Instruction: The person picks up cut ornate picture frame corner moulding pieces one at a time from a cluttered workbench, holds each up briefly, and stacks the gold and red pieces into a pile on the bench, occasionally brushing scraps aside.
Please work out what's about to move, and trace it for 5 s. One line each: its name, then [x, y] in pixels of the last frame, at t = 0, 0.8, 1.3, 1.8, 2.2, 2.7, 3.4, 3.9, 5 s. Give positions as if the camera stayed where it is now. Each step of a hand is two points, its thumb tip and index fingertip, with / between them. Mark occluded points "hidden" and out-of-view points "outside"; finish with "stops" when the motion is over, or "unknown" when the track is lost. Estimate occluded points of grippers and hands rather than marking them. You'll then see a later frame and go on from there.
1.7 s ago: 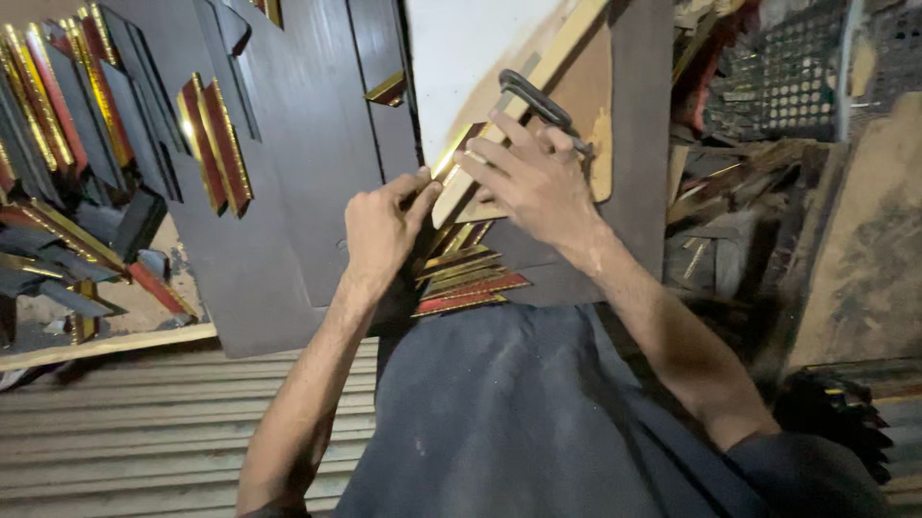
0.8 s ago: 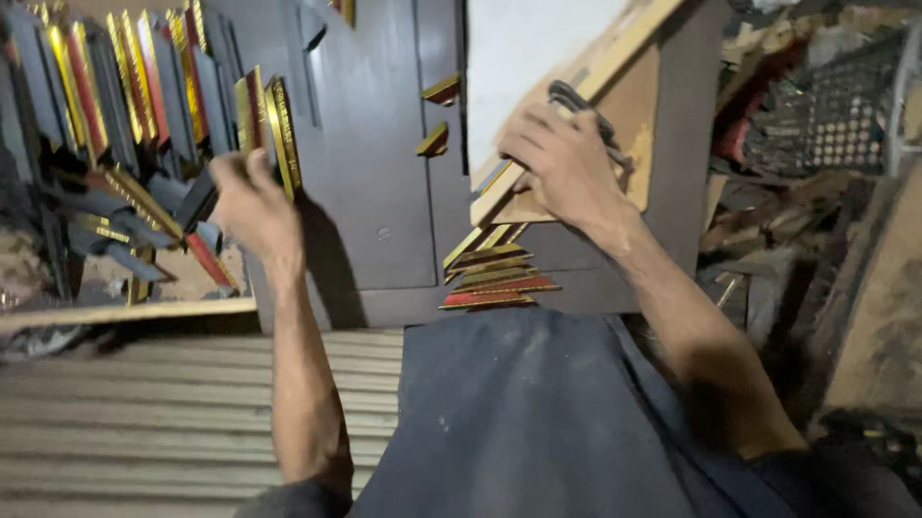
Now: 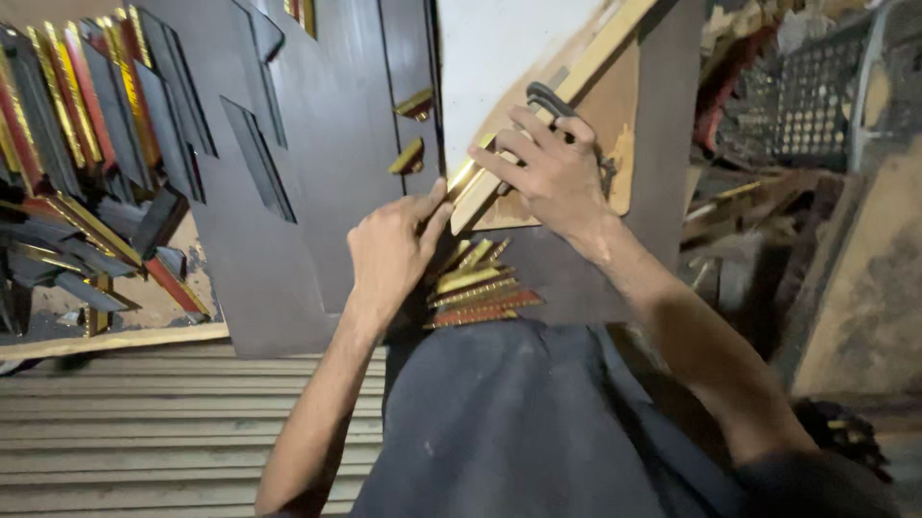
wooden mitre sled with fence and C-clamp: [536, 108] [537, 113] [537, 113] [545, 63] [543, 14] [535, 86] stops
red and gold moulding piece: [468, 170] [475, 192] [463, 252] [463, 252] [463, 252] [463, 252] [463, 252] [463, 252] hidden
red and gold moulding piece: [259, 158] [173, 133] [458, 177] [447, 153] [451, 87] [467, 170] [525, 295] [512, 273] hidden
left hand: [439, 202]/[432, 187] [222, 197]/[190, 186] [429, 208]/[421, 192] [385, 187]/[378, 178] [323, 205]/[320, 192] [335, 226]/[330, 210] [497, 246]/[505, 216] [473, 305]/[452, 244] [452, 318]/[476, 248]
right hand: [500, 156]/[472, 144] [495, 191]/[488, 167] [506, 232]/[499, 219] [490, 118]/[464, 110] [491, 65]/[471, 55] [497, 162]/[503, 150] [542, 276]/[534, 266] [506, 266]/[504, 254] [560, 291]/[573, 276]

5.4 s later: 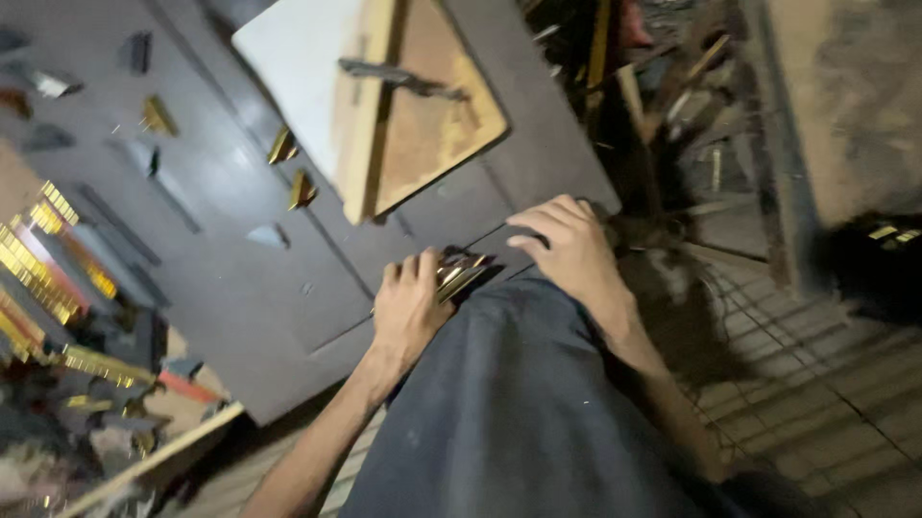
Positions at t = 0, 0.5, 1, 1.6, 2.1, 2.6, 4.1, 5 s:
stack of red and gold moulding pieces: [454, 276] [437, 273] [462, 289] [503, 345] [469, 273] [584, 158] hidden hidden
left hand: [443, 305]/[431, 254] [421, 283]/[421, 240] [476, 311]/[469, 245] [523, 369]/[521, 307] [484, 286]/[480, 256] [583, 189]/[545, 147] [597, 185]/[613, 166] [116, 247]/[52, 251]
right hand: [511, 243]/[515, 224] [512, 239]/[512, 219] [516, 246]/[468, 205] [511, 334]/[461, 289] [502, 335]/[497, 222] [617, 191]/[625, 113] unknown

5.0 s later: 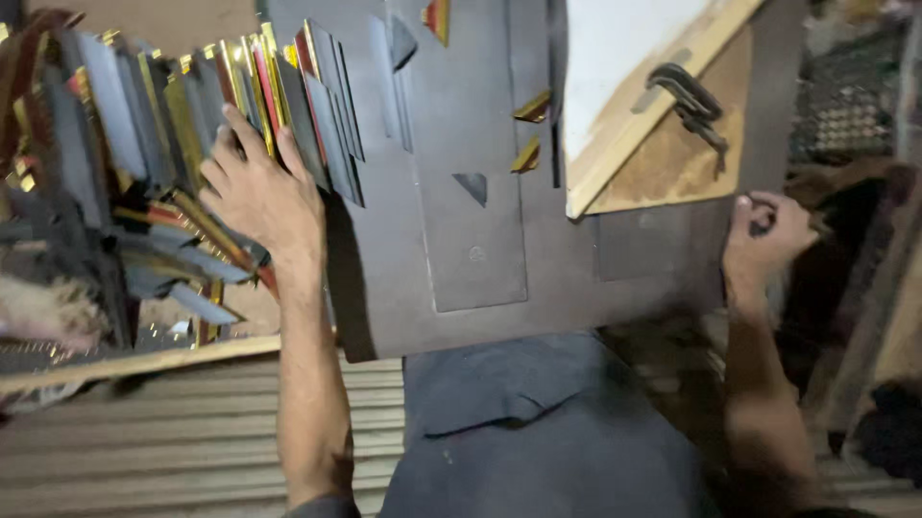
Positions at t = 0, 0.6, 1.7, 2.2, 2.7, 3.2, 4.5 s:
red and gold moulding piece: hidden hidden [414, 38] [438, 190] [531, 227] [522, 228] [592, 166]
left hand: [280, 124]/[217, 96] [321, 141]/[302, 110] [377, 71]/[373, 54] [416, 220]/[409, 200] [502, 259]/[492, 238] [494, 248]/[476, 228] [373, 148]/[335, 132]
right hand: [743, 191]/[755, 189] [749, 190]/[759, 192] [748, 194]/[757, 194] [845, 455]/[727, 434] outside [731, 91]/[745, 62] [607, 149]/[583, 122]

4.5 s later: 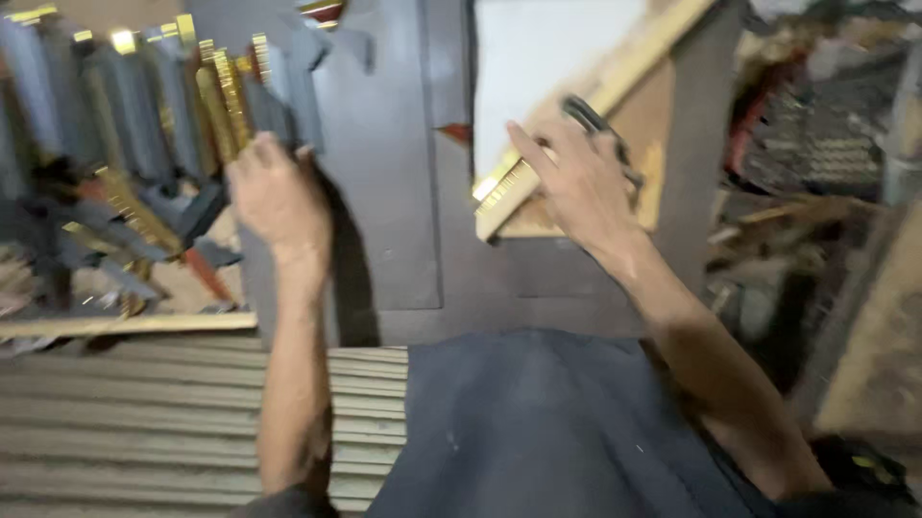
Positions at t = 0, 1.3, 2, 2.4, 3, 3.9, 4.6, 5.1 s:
wooden mitre sled with fence and C-clamp: [569, 115] [575, 55] [575, 139] [575, 139] [568, 144] [572, 136] [572, 142] hidden
red and gold moulding piece: [500, 180] [506, 316] stops
red and gold moulding piece: [252, 115] [476, 105] [493, 263] [496, 276] [500, 298] stops
red and gold moulding piece: hidden hidden [178, 141] [494, 269] [510, 192] [498, 204] [490, 290] [490, 290]
red and gold moulding piece: hidden hidden [236, 125] [236, 125] [236, 125] [231, 114] [510, 189] hidden
left hand: [302, 142]/[261, 124] [333, 146]/[298, 139] [228, 157]/[219, 152] [497, 267]/[486, 250] [475, 224]/[470, 210] [248, 147]/[243, 159] [489, 213]/[477, 211] [272, 155]/[225, 138]
right hand: [534, 163]/[507, 133] [529, 79]/[508, 65] [505, 257]/[500, 245] [506, 247]/[501, 249] [542, 213]/[526, 198] [533, 206]/[511, 189] [528, 224]/[512, 194] unknown

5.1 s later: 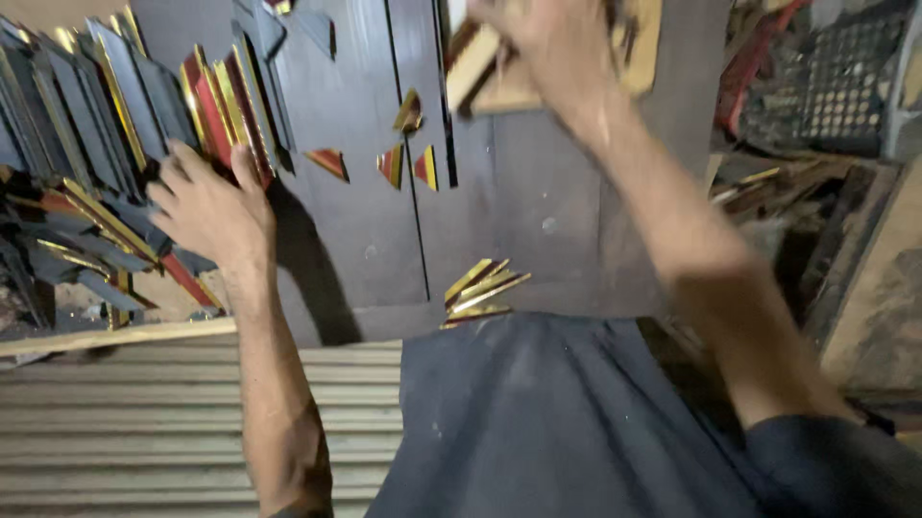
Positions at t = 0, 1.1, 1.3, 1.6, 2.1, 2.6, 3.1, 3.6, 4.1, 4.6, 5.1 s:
wooden mitre sled with fence and C-clamp: hidden [551, 116] [552, 117] [552, 24] [554, 110] [551, 109] [555, 55] [555, 110] [553, 112] [553, 112] [556, 75]
red and gold moulding piece: [209, 115] [488, 175] [484, 182] [463, 38] [482, 189] [470, 263] [470, 263] [470, 263] hidden hidden hidden
red and gold moulding piece: hidden [211, 130] [211, 130] [197, 104] [202, 113] [472, 184] [458, 149] [483, 176] [471, 265] stops
red and gold moulding piece: hidden [248, 155] [248, 155] [248, 155] [248, 155] [248, 155] [248, 155] [213, 126] [369, 195] [489, 183] [458, 159]
left hand: [237, 149]/[185, 134] [455, 206]/[444, 187] [463, 212]/[454, 197] [263, 130]/[249, 133] [196, 146]/[186, 149] [438, 214]/[429, 192] [383, 174]/[372, 192] [235, 161]/[223, 170] [370, 223]/[350, 219] [458, 211]/[451, 189] [410, 195]/[405, 184]

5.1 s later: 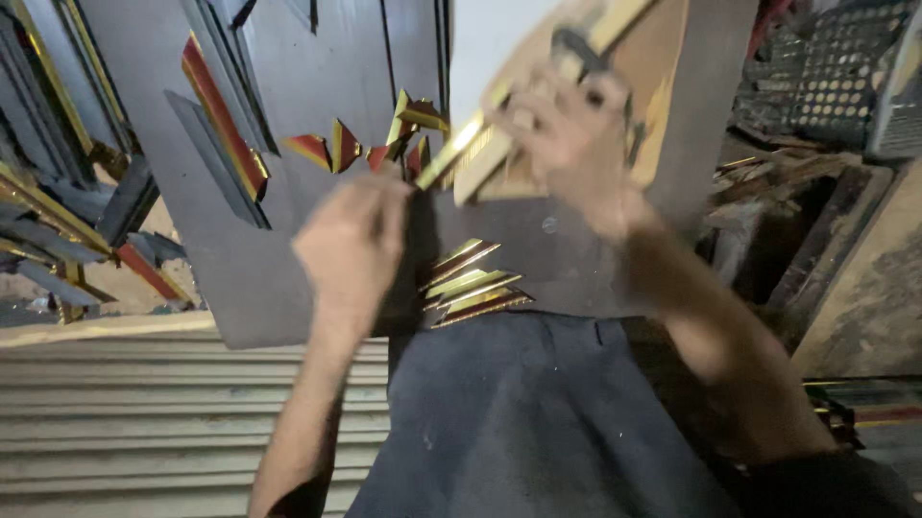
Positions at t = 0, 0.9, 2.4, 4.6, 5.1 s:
wooden mitre sled with fence and C-clamp: [565, 58] [558, 125] stops
red and gold moulding piece: [454, 150] [472, 286] [463, 282] stops
red and gold moulding piece: [225, 118] [225, 118] [225, 118] hidden [485, 181]
left hand: [398, 185]/[392, 172] [476, 295]/[464, 252] [446, 278]/[436, 263] outside [453, 211]/[441, 199]
right hand: [519, 114]/[490, 107] [499, 274]/[493, 268] [532, 245]/[532, 239] [531, 251]/[533, 245] [523, 236]/[518, 222]

